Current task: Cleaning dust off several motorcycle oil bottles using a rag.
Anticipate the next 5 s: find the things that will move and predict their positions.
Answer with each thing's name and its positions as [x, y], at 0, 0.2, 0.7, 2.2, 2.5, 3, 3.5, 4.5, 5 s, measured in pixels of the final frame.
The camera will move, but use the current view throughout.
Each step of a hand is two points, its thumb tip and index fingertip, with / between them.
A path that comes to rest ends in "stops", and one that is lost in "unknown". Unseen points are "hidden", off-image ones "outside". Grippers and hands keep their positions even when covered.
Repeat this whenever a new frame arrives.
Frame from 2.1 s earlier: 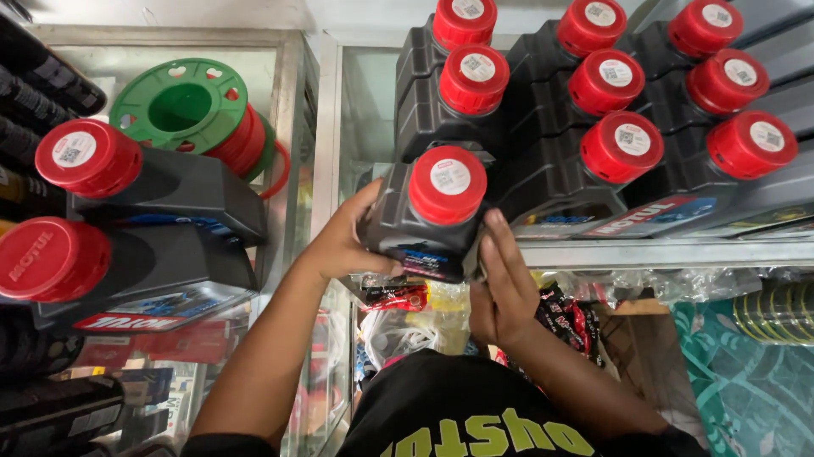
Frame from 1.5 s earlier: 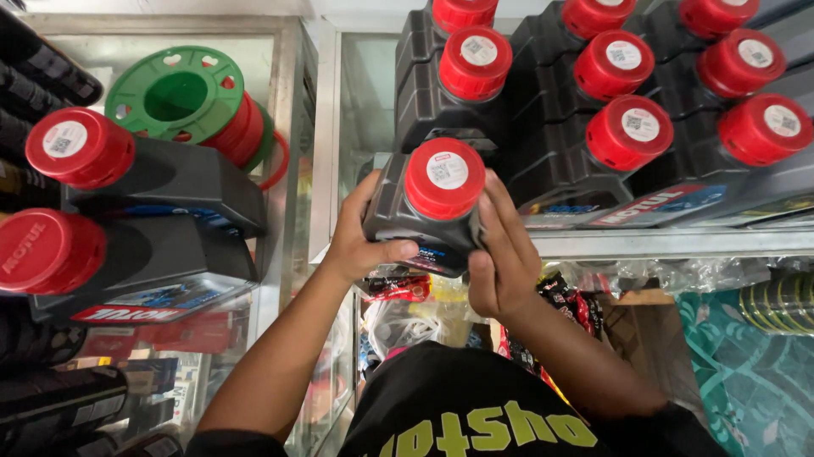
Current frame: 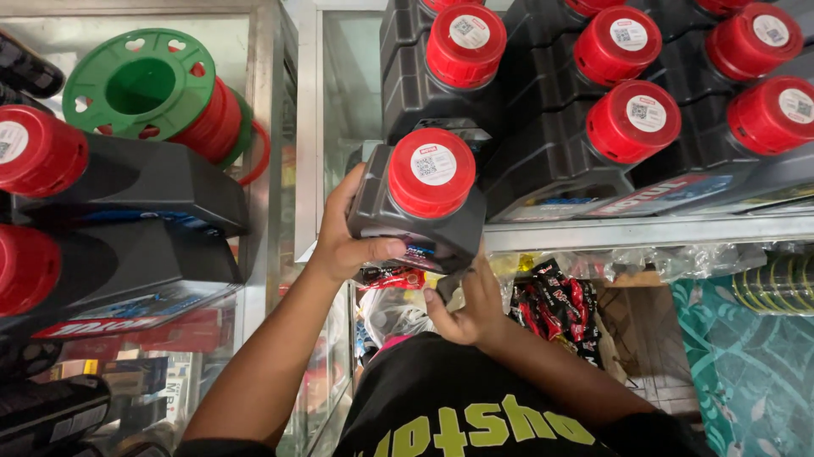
dark grey Motul scooter oil bottle with red cap: [417, 211] [418, 211] [417, 212] [403, 241] [388, 247] [371, 246] [357, 234] [355, 248] [301, 210]
small grey rag: [452, 284] [476, 262] [450, 280] hidden [445, 209] [449, 237] [431, 241] [421, 286] [405, 253]
left hand: [410, 251]/[400, 179] [410, 252]/[403, 179] [409, 251]/[398, 179] [449, 247]/[401, 169] [419, 275]/[392, 174] [376, 280]/[346, 120] [406, 249]/[335, 150] [395, 280]/[351, 183] [327, 225]/[261, 128]
right hand: [426, 290]/[442, 259] [444, 274]/[495, 210] [433, 277]/[440, 260] [437, 301]/[429, 237] [433, 279]/[420, 210] [449, 241]/[433, 229] [436, 260]/[418, 254] [394, 296]/[391, 246] [384, 293]/[393, 219]

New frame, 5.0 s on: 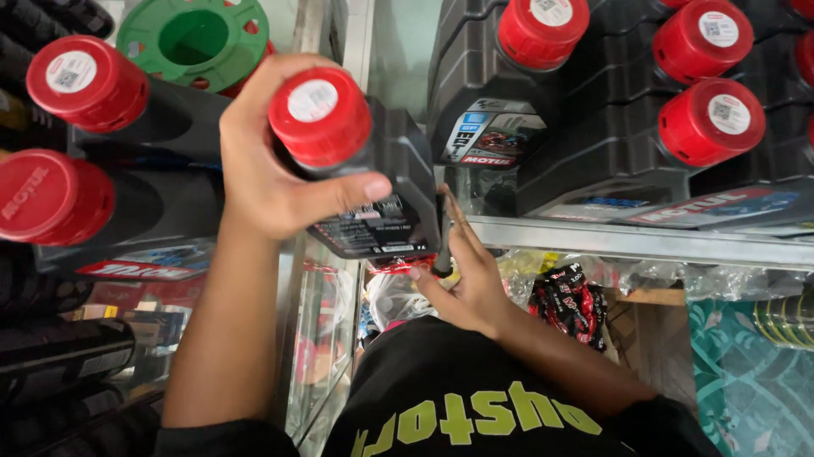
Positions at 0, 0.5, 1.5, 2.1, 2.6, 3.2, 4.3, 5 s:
dark grey Motul scooter oil bottle with red cap: [362, 171] [337, 168] [391, 157] [402, 169] [397, 170] [399, 168] [387, 163] [392, 169]
small grey rag: [444, 235] [422, 210] [468, 191] [472, 224] [404, 243] [403, 241] [461, 195] [385, 246]
left hand: [386, 191]/[336, 79] [367, 180]/[311, 71] [438, 182]/[384, 75] [450, 203]/[398, 100] [448, 200]/[395, 100] [449, 198]/[397, 101] [430, 175]/[393, 103] [433, 177]/[393, 107]
right hand: [416, 273]/[436, 198] [404, 253]/[421, 165] [414, 222]/[423, 182] [447, 225]/[431, 214] [401, 236]/[397, 242] [404, 234]/[407, 244] [439, 220]/[477, 178] [397, 263]/[385, 234]

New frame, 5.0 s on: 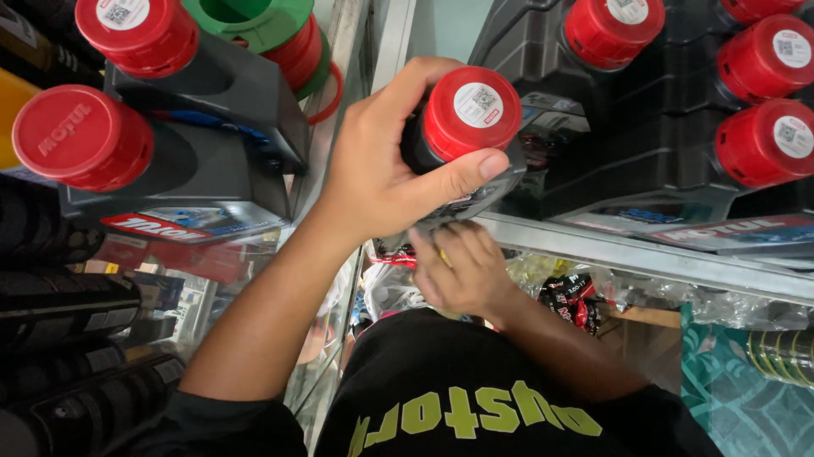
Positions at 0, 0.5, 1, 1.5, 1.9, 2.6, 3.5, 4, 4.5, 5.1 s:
small grey rag: [413, 236] [438, 223] [476, 213] [413, 238] [506, 196] [504, 196] [496, 202] [440, 231] [475, 214] [486, 198]
right hand: [422, 254]/[417, 223] [429, 234]/[434, 208] [451, 228]/[468, 195] [417, 250]/[413, 228] [506, 200]/[537, 194] [503, 197]/[504, 200] [494, 203]/[496, 200] [445, 222]/[451, 231] [463, 215]/[467, 222] [474, 207]/[474, 202]

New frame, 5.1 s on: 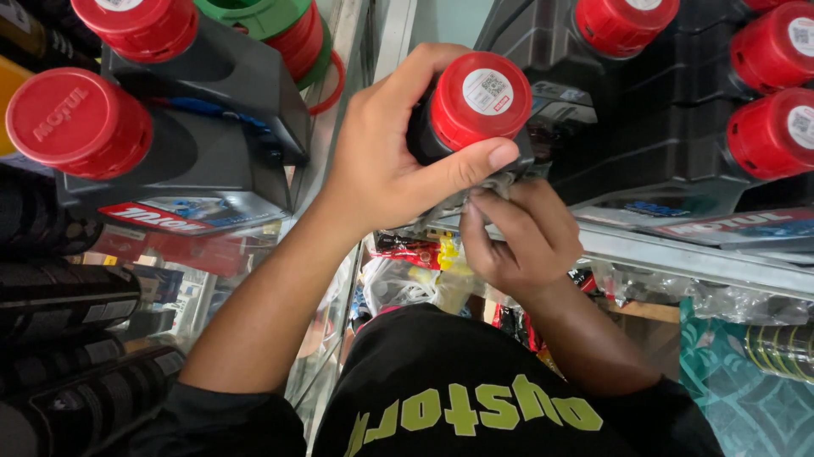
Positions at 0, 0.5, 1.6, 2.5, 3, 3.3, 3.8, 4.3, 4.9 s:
dark grey Motul scooter oil bottle with red cap: [466, 142] [470, 146] [432, 154] [436, 149] [439, 145] [441, 142] [438, 145] [441, 137] [445, 138]
small grey rag: [490, 190] [435, 229] [444, 229] [431, 238] [453, 225] [447, 202] [423, 243] [442, 205] [444, 232]
left hand: [510, 155]/[484, 77] [514, 162]/[491, 83] [445, 164]/[464, 70] [480, 161]/[451, 82] stops
right hand: [476, 199]/[477, 194] [438, 226]/[434, 228] [444, 234]/[436, 232] [427, 250]/[434, 250] [443, 228]/[444, 237] [457, 209]/[452, 191] [428, 259]/[423, 249] [441, 221]/[434, 223] [444, 242]/[442, 247]

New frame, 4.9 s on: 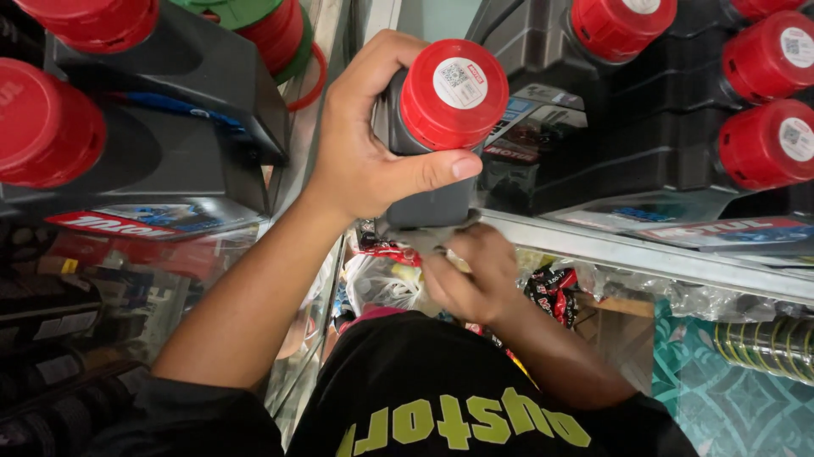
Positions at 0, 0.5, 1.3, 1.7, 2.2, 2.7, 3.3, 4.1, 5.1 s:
dark grey Motul scooter oil bottle with red cap: [435, 145] [497, 134] [451, 114] [431, 119] [435, 117] [448, 99] [427, 102] outside outside
small grey rag: [432, 237] [444, 226] [479, 180] [457, 186] [439, 217] [386, 145] [450, 199] [471, 208] [470, 208]
left hand: [473, 164]/[445, 82] [483, 165]/[450, 71] [351, 67]/[396, 32] [354, 73]/[401, 55] [368, 73]/[394, 69] [373, 62]/[395, 55] [362, 77]/[359, 39] outside [500, 160]/[479, 33]
right hand: [432, 247]/[430, 253] [424, 247]/[431, 245] [468, 200]/[479, 195] [442, 208]/[446, 211] [429, 229]/[433, 233] [369, 182]/[368, 165] [450, 236]/[446, 217] [469, 227]/[475, 216] [478, 222]/[476, 213]

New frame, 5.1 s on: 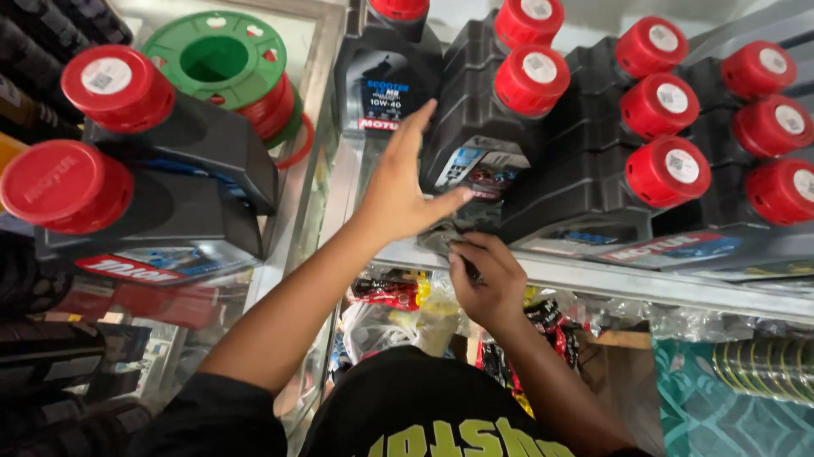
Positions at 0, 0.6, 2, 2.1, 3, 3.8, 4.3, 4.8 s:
dark grey Motul oil bottle with red cap and light blue label: [493, 129] [460, 167] [437, 192] [433, 200] [432, 199] [394, 226] [404, 212] [404, 194]
small grey rag: [445, 242] [544, 224] [485, 241] [487, 240] [457, 274] [491, 227] [449, 247] [410, 161]
left hand: [464, 200]/[433, 104] [419, 218]/[430, 117] [439, 195]/[435, 130] [427, 196]/[434, 131] [408, 166]/[421, 126] [353, 164]/[417, 114] [397, 149]/[417, 118] [370, 101]/[392, 88]
right hand: [454, 254]/[451, 247] [569, 253]/[583, 236] [484, 242]/[510, 184] [475, 251]/[504, 190] [427, 264]/[474, 201] [477, 233]/[456, 236] [445, 293]/[451, 218] [421, 184]/[403, 118]

